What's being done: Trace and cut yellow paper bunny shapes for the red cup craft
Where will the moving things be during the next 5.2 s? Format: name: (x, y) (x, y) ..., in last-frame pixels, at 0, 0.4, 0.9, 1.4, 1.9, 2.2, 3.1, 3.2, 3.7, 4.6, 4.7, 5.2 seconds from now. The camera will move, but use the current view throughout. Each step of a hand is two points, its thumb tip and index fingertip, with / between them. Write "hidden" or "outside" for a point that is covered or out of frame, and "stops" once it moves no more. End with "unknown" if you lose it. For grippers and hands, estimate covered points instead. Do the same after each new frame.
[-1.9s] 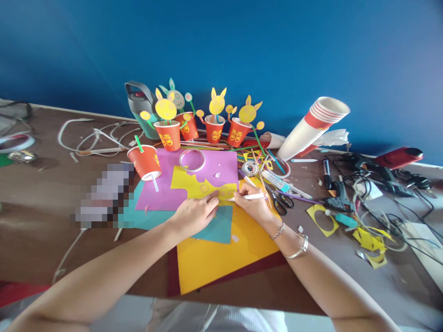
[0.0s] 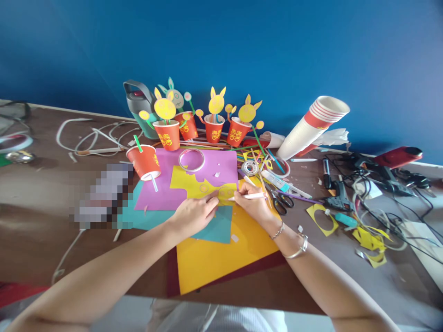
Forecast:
white marker with pink tip: (248, 196) (248, 197) (253, 194) (254, 194) (254, 194) (254, 194) (260, 190) (261, 190) (243, 197) stops
right hand: (235, 192)/(243, 198) (233, 193)/(242, 199) (238, 187)/(245, 196) (238, 190)/(247, 198) (239, 190)/(247, 197) (238, 191)/(248, 198) (244, 184)/(250, 195) (246, 182)/(251, 195) (228, 194)/(237, 199) stops

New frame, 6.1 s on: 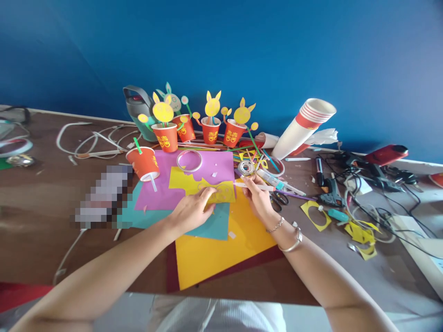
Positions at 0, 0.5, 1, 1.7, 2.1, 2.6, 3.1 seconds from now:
white marker with pink tip: (255, 186) (255, 188) (256, 190) (255, 189) (256, 190) (252, 188) (241, 191)
yellow paper scrap with cut edges: (201, 187) (203, 188) (202, 189) (203, 192) (207, 194) stops
left hand: (211, 204)/(216, 193) (201, 200)/(215, 190) (210, 198)/(215, 188) (202, 202)/(204, 199) (202, 182)/(205, 184) (203, 173)/(202, 171) (213, 183)/(214, 182)
right hand: (245, 177)/(250, 185) (245, 178)/(243, 185) (245, 178)/(242, 185) (243, 179)/(241, 186) (244, 177)/(241, 187) (240, 180)/(238, 184) (237, 184)/(235, 189)

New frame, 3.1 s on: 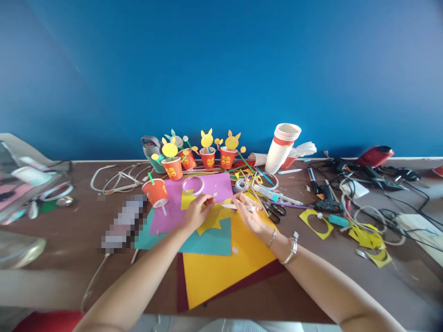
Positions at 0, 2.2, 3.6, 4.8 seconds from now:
white marker with pink tip: (239, 207) (226, 201) (214, 187) (214, 187)
left hand: (214, 202)/(215, 201) (206, 196)/(206, 208) (217, 215)/(221, 204) (214, 213)/(221, 205)

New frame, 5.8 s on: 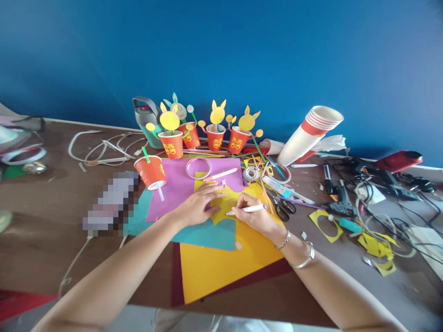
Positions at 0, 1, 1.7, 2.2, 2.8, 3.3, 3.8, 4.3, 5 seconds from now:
white marker with purple end: (248, 209) (246, 211) (245, 212) (244, 212) (242, 211) stops
left hand: (219, 207)/(227, 196) (218, 207)/(227, 195) (216, 205)/(228, 195) (216, 201)/(228, 196) stops
right hand: (231, 208)/(242, 212) (231, 211)/(241, 214) (229, 213)/(239, 215) (228, 213)/(239, 215) (225, 213)/(237, 214) (223, 211)/(234, 211) stops

